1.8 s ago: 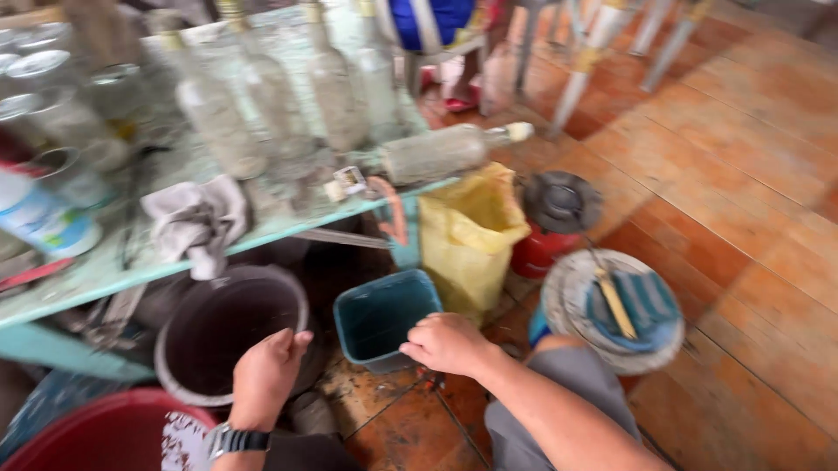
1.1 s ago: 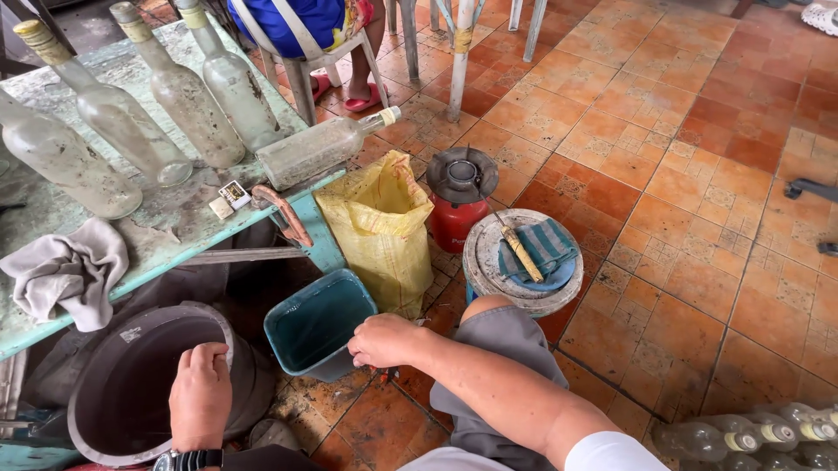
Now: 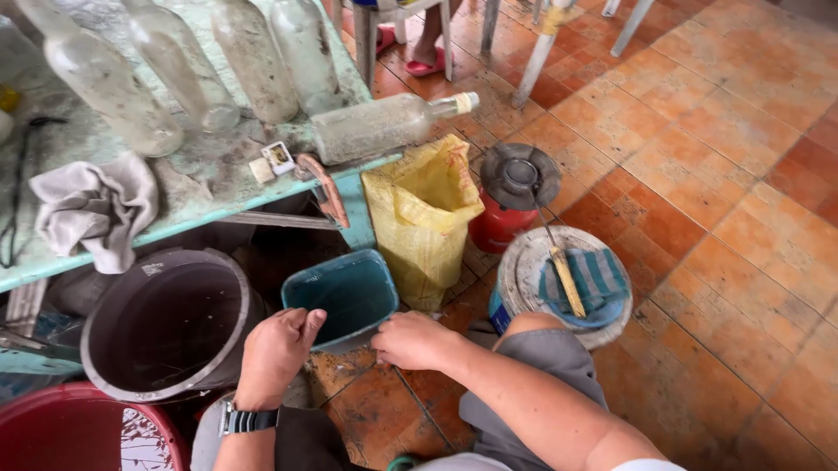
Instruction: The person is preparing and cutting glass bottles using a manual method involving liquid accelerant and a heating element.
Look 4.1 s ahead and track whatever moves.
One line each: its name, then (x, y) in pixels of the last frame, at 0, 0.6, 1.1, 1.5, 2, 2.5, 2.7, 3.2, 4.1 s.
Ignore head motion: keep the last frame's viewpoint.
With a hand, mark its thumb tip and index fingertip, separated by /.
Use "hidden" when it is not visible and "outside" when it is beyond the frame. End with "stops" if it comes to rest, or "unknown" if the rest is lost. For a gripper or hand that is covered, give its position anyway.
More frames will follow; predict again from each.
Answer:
metal ring rod with wooden handle: (553, 243) (550, 244) (547, 245) (546, 240) (555, 167) (482, 212) (448, 221) (419, 226) (422, 226)
left hand: (320, 315)/(296, 344) (332, 303)/(334, 297) (346, 290)/(347, 282) (346, 287)/(347, 279) (345, 287)/(344, 274) (364, 148)/(353, 101) (376, 148)/(360, 94) (369, 157)/(354, 104) (369, 156)/(356, 115)
right hand: (380, 360)/(386, 354) (547, 248)/(548, 235) (545, 262)/(564, 257) (550, 256)/(564, 259) (575, 210)/(578, 209) (497, 251)/(481, 257) (468, 264)/(453, 273) (440, 263)/(432, 276) (434, 262)/(433, 278)

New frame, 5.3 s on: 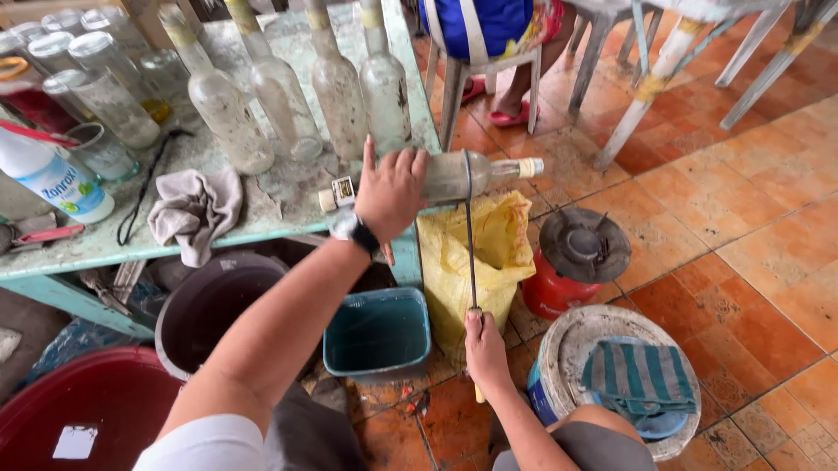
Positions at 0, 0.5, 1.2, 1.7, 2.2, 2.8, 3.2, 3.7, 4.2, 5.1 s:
left hand: (430, 205)/(426, 150) (429, 203)/(424, 154) (426, 207)/(423, 151) (423, 204)/(420, 151) (409, 196)/(418, 153) (418, 207)/(419, 151) (422, 205)/(422, 151) (418, 201)/(415, 156) (420, 201)/(417, 152) (399, 190)/(414, 153)

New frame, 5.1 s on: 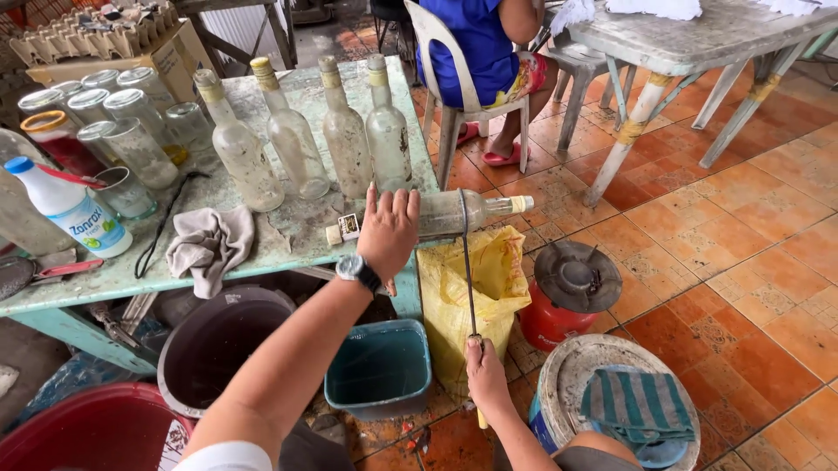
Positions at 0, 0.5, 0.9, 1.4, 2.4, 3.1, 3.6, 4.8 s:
left hand: (402, 224)/(416, 190) (404, 246)/(414, 190) (419, 234)/(417, 190) (420, 229)/(415, 190) (422, 231)/(415, 199) (421, 232)/(415, 194) (424, 227)/(416, 197) (418, 231)/(412, 205)

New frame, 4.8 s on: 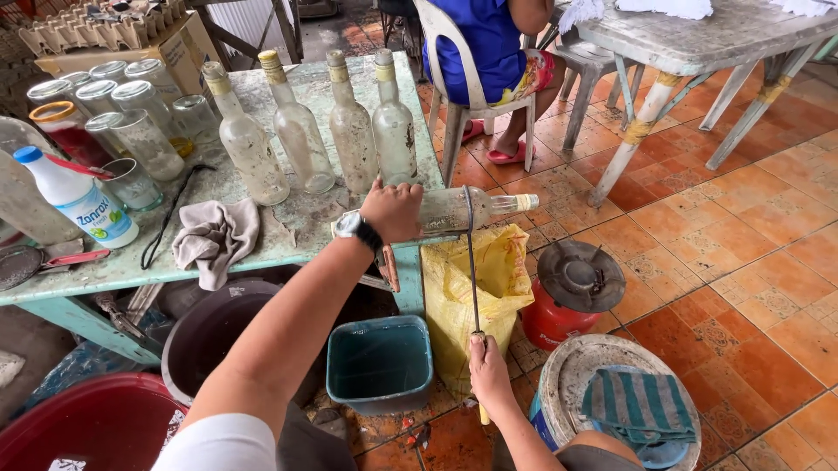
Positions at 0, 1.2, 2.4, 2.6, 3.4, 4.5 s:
clear glass bottle: (445, 209) (444, 211) (441, 210) (446, 210) (354, 334) (340, 329)
metal ring rod with wooden handle: (474, 297) (474, 298) (474, 296) (506, 292) (568, 267) (556, 268)
left hand: (422, 226)/(417, 200) (423, 227)/(417, 196) (414, 243)/(414, 191) (408, 239)/(410, 191) (339, 357)/(325, 305) (339, 338)/(322, 302)
right hand: (475, 335)/(469, 349) (475, 337)/(470, 350) (477, 335)/(473, 355) (501, 328)/(482, 340) (551, 324)/(530, 330) (543, 321)/(524, 327)

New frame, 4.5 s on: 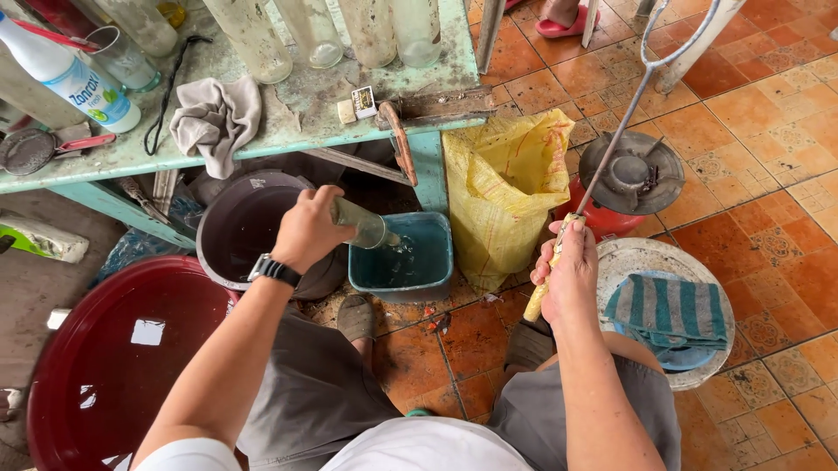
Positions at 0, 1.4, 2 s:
clear glass bottle: (357, 224) (546, 99) (491, 71)
metal ring rod with wooden handle: (605, 160) (551, 189) (682, 143)
left hand: (357, 232)/(339, 195) (542, 100)/(540, 42) (482, 90)/(467, 18)
right hand: (579, 221)/(555, 227) (549, 209)/(522, 227) (654, 213)/(645, 214)

